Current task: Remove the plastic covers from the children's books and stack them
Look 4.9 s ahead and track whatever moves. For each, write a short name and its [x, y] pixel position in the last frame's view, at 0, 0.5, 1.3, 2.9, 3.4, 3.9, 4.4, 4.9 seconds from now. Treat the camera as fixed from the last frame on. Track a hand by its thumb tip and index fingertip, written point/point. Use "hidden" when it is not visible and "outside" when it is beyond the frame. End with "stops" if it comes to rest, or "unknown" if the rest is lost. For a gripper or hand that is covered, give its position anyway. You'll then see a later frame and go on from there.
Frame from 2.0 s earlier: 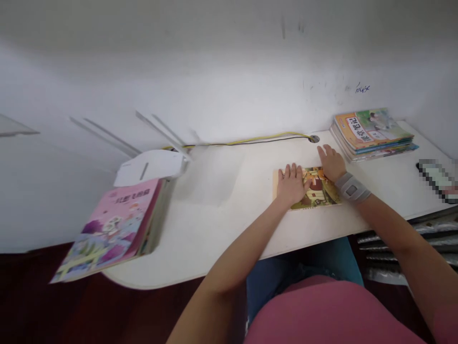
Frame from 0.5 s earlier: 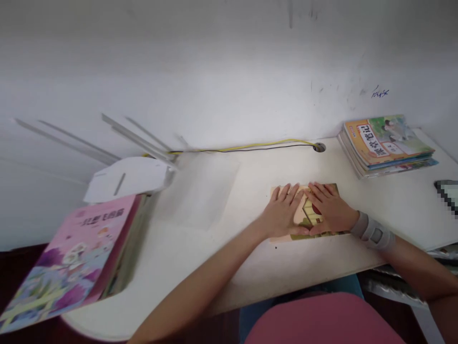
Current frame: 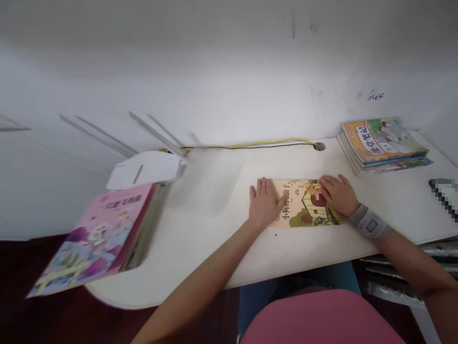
yellow picture book with a house on the cover: [303, 203] [306, 201] [306, 202] [300, 192] [378, 131] [379, 136] [380, 143] [380, 143]
clear plastic book cover: [204, 183] [204, 183] [204, 183] [204, 183] [204, 183] [204, 183] [204, 183] [205, 193]
left hand: [286, 194]/[271, 180] [282, 185]/[277, 170] [279, 181]/[279, 181] [276, 188]/[268, 183] [350, 137]/[350, 131] unknown
right hand: [321, 190]/[318, 181] [323, 185]/[320, 179] [331, 176]/[336, 185] [336, 175]/[334, 179] [332, 176]/[329, 179] [332, 176]/[330, 177] [332, 182]/[331, 183] [260, 217]/[258, 213]

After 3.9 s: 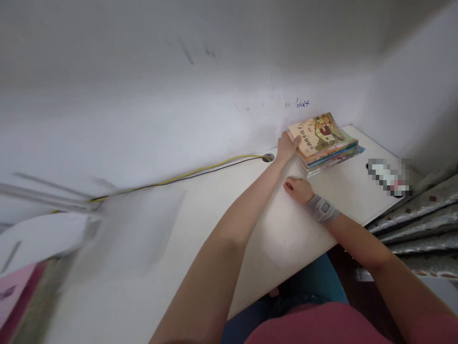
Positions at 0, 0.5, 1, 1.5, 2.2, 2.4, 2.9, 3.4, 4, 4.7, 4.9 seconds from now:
pink picture book: [16, 298] [16, 298] [16, 298] [16, 298] [16, 298] [16, 298] outside [85, 308] [237, 231] [224, 236] [221, 242]
clear plastic book cover: [132, 234] [132, 234] [128, 249] [128, 248] [251, 233] [246, 234] [239, 234] stops
right hand: [287, 184]/[287, 184] [287, 190]/[288, 191] [209, 254]/[209, 250] [183, 244]/[178, 215] [302, 236]/[295, 221] [299, 230]/[296, 215] [293, 221]/[288, 203] [293, 221]/[289, 204] [294, 217]/[288, 203] [291, 222]/[287, 204] [282, 225]/[275, 208]

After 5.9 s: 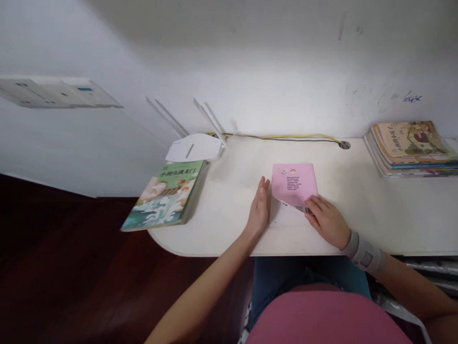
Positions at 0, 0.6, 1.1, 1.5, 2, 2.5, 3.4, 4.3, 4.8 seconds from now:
pink picture book: [294, 193] [311, 195] [308, 193] [308, 193] [309, 193] stops
left hand: [263, 192]/[263, 179] [332, 208]/[341, 183] [343, 208]/[342, 194] [346, 207]/[344, 193] [349, 209]/[344, 193] [350, 206]/[341, 190] [347, 211]/[341, 189] [339, 182]/[339, 172] [339, 182]/[340, 172]
right hand: [307, 216]/[303, 204] [345, 207]/[345, 192] [350, 208]/[347, 194] [352, 206]/[348, 192] [353, 206]/[348, 191] [355, 205]/[348, 191] [353, 205]/[351, 192] [345, 183]/[345, 174] [343, 182]/[344, 174]

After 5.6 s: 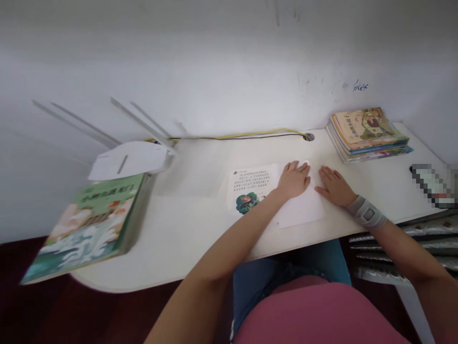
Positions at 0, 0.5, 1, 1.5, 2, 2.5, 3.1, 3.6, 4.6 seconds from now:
pink picture book: [276, 196] [274, 195] [269, 193] [268, 195] [274, 190] [267, 193] [268, 191] [275, 202] hidden
left hand: [309, 178]/[310, 168] [308, 179]/[310, 169] [305, 178]/[306, 168] [306, 181]/[309, 171] [310, 174]/[311, 164] [310, 182]/[303, 166] [311, 174]/[301, 161] [316, 185]/[307, 169] unknown
right hand: [316, 188]/[319, 172] [316, 187]/[318, 171] [315, 191]/[311, 179] [317, 188]/[314, 174] [313, 194]/[313, 174] [316, 189]/[312, 178] [320, 182]/[315, 172] stops

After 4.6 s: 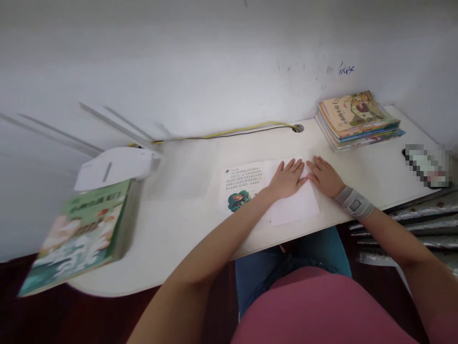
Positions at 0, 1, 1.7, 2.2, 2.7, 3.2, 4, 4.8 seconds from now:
right hand: [308, 175]/[307, 162] [306, 177]/[308, 164] [319, 214]/[314, 199] [325, 204]/[320, 203] [323, 197]/[319, 199] [322, 201]/[318, 198] [324, 204]/[318, 193] [324, 210]/[324, 209]

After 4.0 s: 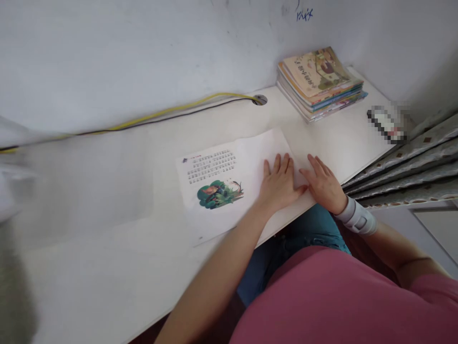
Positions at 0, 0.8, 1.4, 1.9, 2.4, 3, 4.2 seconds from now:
pink picture book: [240, 182] [241, 182] [244, 183] [250, 181] [252, 174] [255, 173] [256, 175]
clear plastic book cover: [248, 179] [249, 180] [254, 179] [259, 177] [260, 172] hidden [263, 173]
left hand: [305, 185]/[291, 159] [306, 185]/[291, 160] [307, 185]/[293, 160] [311, 184]/[297, 161] [296, 179]/[283, 155] [299, 176]/[286, 153] [225, 194]/[204, 176]
right hand: [309, 180]/[300, 170] [312, 185]/[311, 185] [311, 185]/[308, 156] [309, 191]/[306, 161] [305, 185]/[299, 152] unknown

